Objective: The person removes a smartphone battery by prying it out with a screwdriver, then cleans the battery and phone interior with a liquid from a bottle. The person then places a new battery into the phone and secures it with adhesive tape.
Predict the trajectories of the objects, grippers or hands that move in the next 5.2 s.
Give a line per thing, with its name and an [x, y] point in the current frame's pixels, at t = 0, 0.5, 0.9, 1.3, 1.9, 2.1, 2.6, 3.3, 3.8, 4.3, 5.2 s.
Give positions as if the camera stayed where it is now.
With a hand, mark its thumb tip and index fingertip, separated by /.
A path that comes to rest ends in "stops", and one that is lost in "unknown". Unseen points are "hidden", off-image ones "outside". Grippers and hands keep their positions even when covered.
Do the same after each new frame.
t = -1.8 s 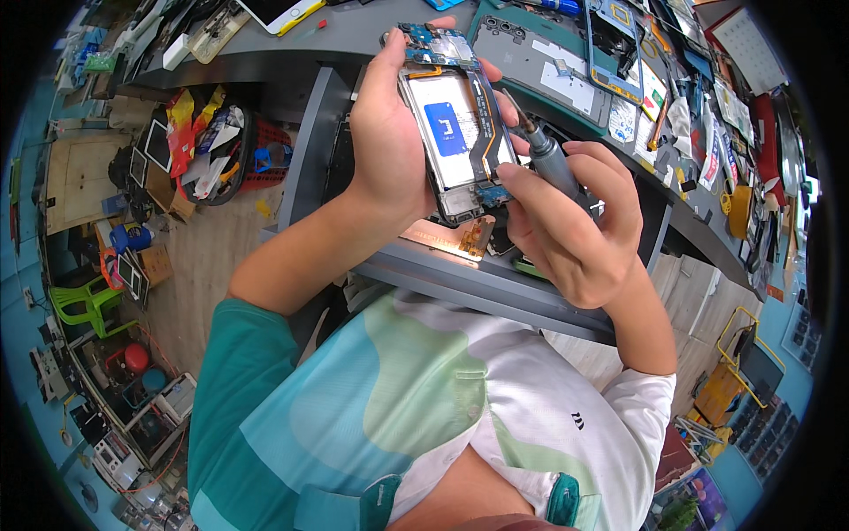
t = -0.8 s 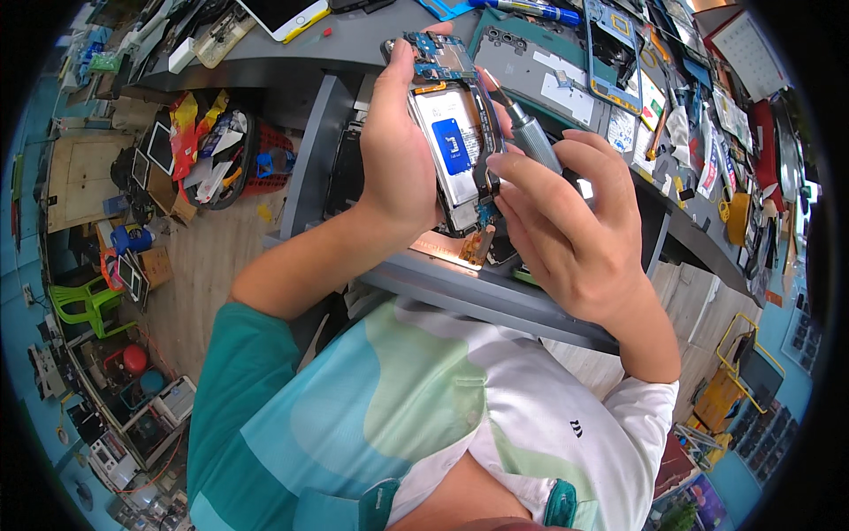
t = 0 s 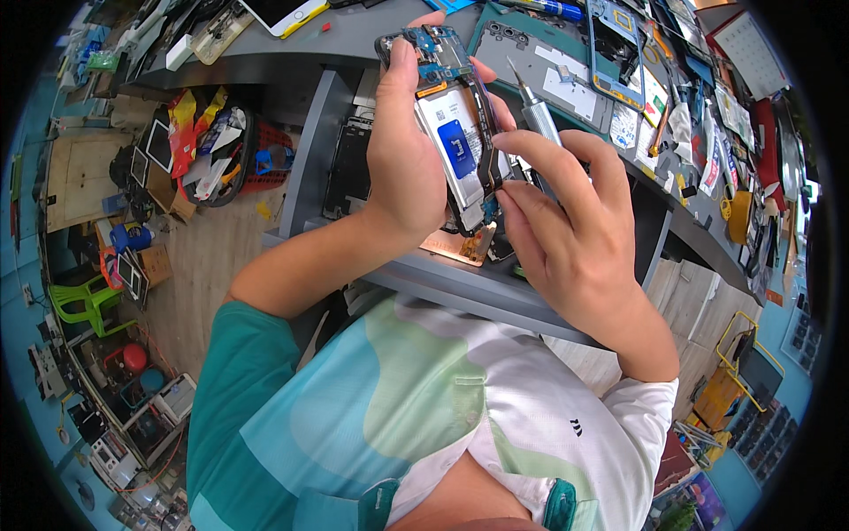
opened smartphone frame with white battery: [456, 133] [456, 136] [457, 133] [461, 136] [464, 135] [463, 134] [465, 137] [470, 142] [471, 144] [471, 140] [481, 155]
silver-gray precision screwdriver: [539, 121] [527, 128] [587, 118] [577, 123] [577, 144] [571, 129] [545, 135] [556, 133] [524, 153] [497, 196] [499, 213]
blue circuit board with flex cables: [439, 54] [439, 57] [439, 56] [449, 59] [453, 60] [452, 59] [456, 62] [465, 70] [467, 71] [466, 70] [477, 87]
left hand: [389, 45]/[446, 21] [389, 49]/[445, 28] [389, 45]/[455, 34] [402, 49]/[473, 37] [411, 45]/[472, 41] [406, 50]/[476, 41] [413, 44]/[470, 36] [421, 50]/[481, 51] [425, 53]/[482, 54] [428, 51]/[482, 60] [439, 66]/[489, 74]
right hand: [522, 200]/[524, 185] [518, 202]/[525, 191] [539, 221]/[546, 185] [525, 227]/[542, 186] [528, 219]/[539, 198] [528, 222]/[535, 194] [527, 209]/[527, 190] [531, 216]/[527, 199] [526, 218]/[507, 183] [528, 255]/[479, 207] [533, 270]/[479, 226]

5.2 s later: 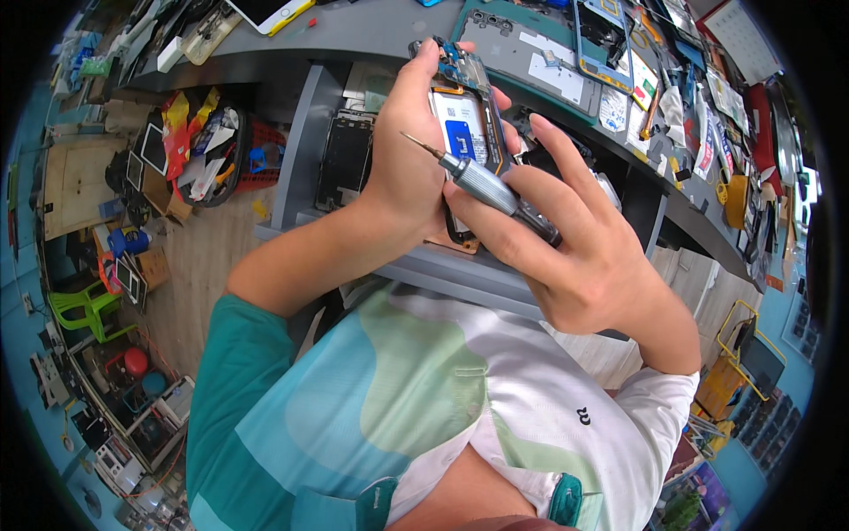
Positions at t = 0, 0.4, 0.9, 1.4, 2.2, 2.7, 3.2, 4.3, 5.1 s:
opened smartphone frame with white battery: [467, 133] [469, 130] [466, 129] [464, 130] [466, 132] [467, 135] [475, 150] [481, 177] [467, 200]
silver-gray precision screwdriver: [486, 187] [528, 123] [558, 112] [553, 143] [584, 123] [618, 120] [647, 95] [671, 95] [686, 46]
blue circuit board with flex cables: [460, 66] [460, 55] [457, 57] [456, 58] [461, 60] [465, 62] [485, 79] [657, 182] [674, 84]
left hand: [421, 46]/[473, 54] [423, 35]/[482, 41] [415, 35]/[477, 40] [414, 36]/[481, 44] [422, 40]/[498, 52] [429, 39]/[492, 49] [446, 49]/[523, 58] [447, 73]/[538, 99] [437, 108]/[524, 126]
right hand: [523, 246]/[464, 200] [537, 209]/[530, 181] [523, 236]/[528, 186] [533, 211]/[533, 193] [553, 201]/[552, 184] [573, 196]/[575, 182] [575, 168]/[587, 114] [685, 176]/[668, 161] [710, 67]/[689, 49]

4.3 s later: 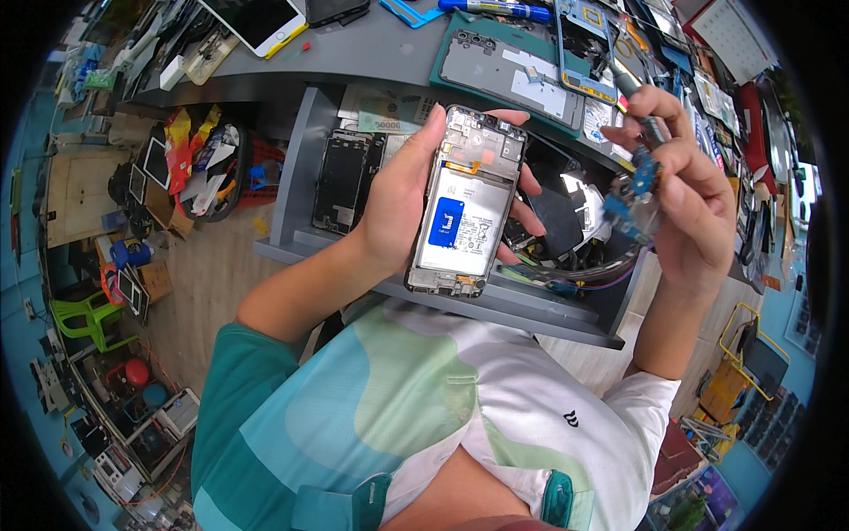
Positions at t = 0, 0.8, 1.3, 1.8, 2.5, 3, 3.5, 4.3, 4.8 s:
opened smartphone frame with white battery: [467, 202] [455, 224] [447, 229] [458, 201] [452, 177] [451, 170] [480, 180] [404, 137] [375, 154]
silver-gray precision screwdriver: [642, 113] [671, 57] hidden hidden hidden [693, 118] [693, 118] hidden hidden
blue circuit board with flex cables: [635, 199] [660, 97] [632, 73] stops
left hand: [432, 103]/[522, 123] [423, 136]/[510, 149] [416, 149]/[497, 151] [422, 112]/[508, 119] [391, 88]/[487, 76] [409, 86]/[496, 94] [455, 104]/[525, 110] [360, 74]/[451, 85] [325, 107]/[407, 98]
right hand: [665, 191]/[648, 177] [697, 75]/[675, 59] [659, 67]/[656, 63] [682, 93]/[676, 76] [669, 106]/[673, 89] [678, 127]/[692, 115] [785, 276]/[785, 319] [766, 257]/[770, 294] [770, 267]/[769, 287]

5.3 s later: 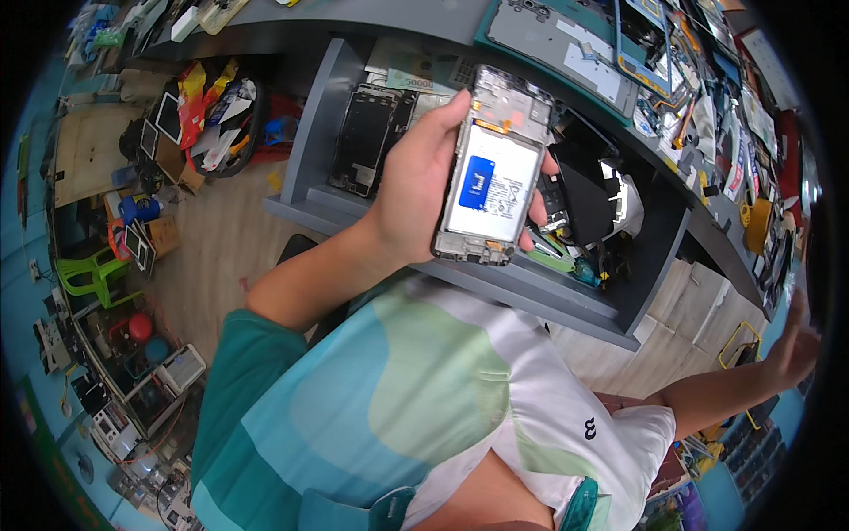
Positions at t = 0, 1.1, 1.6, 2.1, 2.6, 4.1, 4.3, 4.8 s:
opened smartphone frame with white battery: [494, 169] [566, 180] [566, 188] stops
clear plastic bottle with orange label: [801, 332] [636, 218] [648, 207] [658, 186] [658, 176] [644, 205] [649, 188] [664, 181]
left hand: [455, 92]/[545, 121] [521, 81]/[617, 143] [520, 74]/[618, 140] [520, 75]/[623, 147] [518, 68]/[626, 145] [513, 73]/[620, 138] [512, 73]/[624, 142] [509, 63]/[625, 146]

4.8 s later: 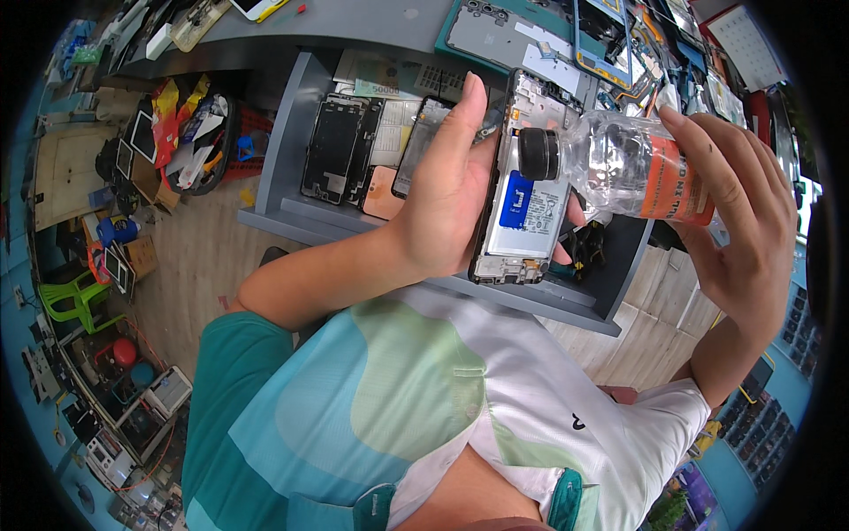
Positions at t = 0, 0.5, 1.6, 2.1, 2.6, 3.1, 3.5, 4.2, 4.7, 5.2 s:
opened smartphone frame with white battery: [528, 183] [529, 187] [494, 162] [441, 151] [449, 165] [463, 177] [478, 174] [482, 176] [469, 175] [459, 174]
clear plastic bottle with orange label: [624, 166] [619, 167] [778, 290] [765, 287] [767, 282] [768, 281] [771, 272] [792, 271] hidden hidden
left hand: [462, 68]/[584, 137] [475, 81]/[586, 147] [443, 86]/[535, 114] [413, 72]/[438, 51] [414, 85]/[449, 69] [427, 106]/[458, 83] [443, 111]/[463, 81] [456, 133]/[467, 83] [433, 125]/[459, 71] [394, 112]/[453, 58]
right hand: [697, 211]/[668, 122] [688, 211]/[663, 119] [783, 293]/[783, 283] [769, 275]/[767, 281] [759, 261]/[759, 273] [757, 260]/[751, 274] [755, 255]/[754, 272] [686, 190]/[693, 167] [655, 143]/[649, 117] [664, 154]/[653, 119]

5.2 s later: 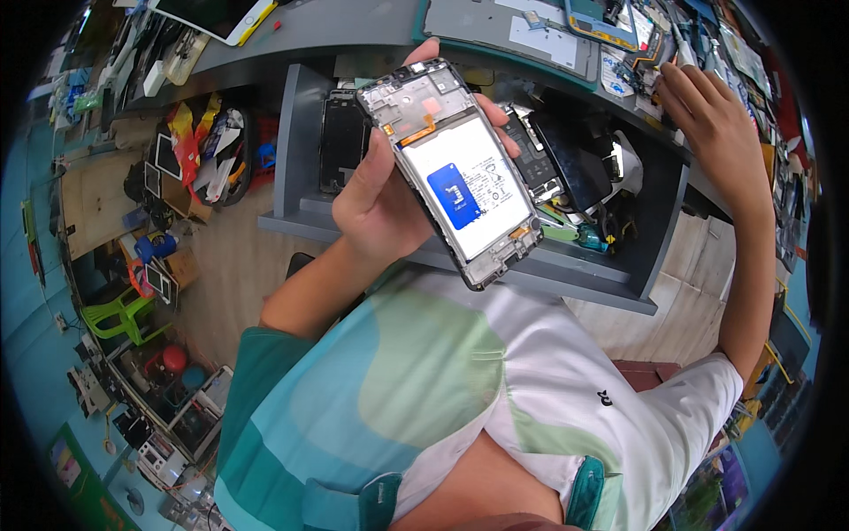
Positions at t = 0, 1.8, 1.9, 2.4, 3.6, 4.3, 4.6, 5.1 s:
opened smartphone frame with white battery: [450, 170] [445, 171] [445, 170] [443, 162] [455, 173] [462, 180] [462, 181] [468, 192]
copper-colored screwdriver: [666, 73] [648, 248] [631, 256] [574, 258] [543, 256] [542, 251] [546, 259] [553, 270]
left hand: [360, 124]/[430, 46] [392, 196]/[400, 44] [393, 199]/[397, 44] [392, 200]/[383, 39] [464, 282]/[370, 65] [471, 300]/[394, 80] [471, 305]/[395, 83] [472, 314]/[407, 92]
right hand: [685, 116]/[667, 79] [641, 257]/[656, 218] [611, 270]/[632, 230] [540, 271]/[560, 236] [478, 258]/[493, 204] [484, 261]/[499, 212] [483, 264]/[498, 209] [486, 266]/[504, 228]

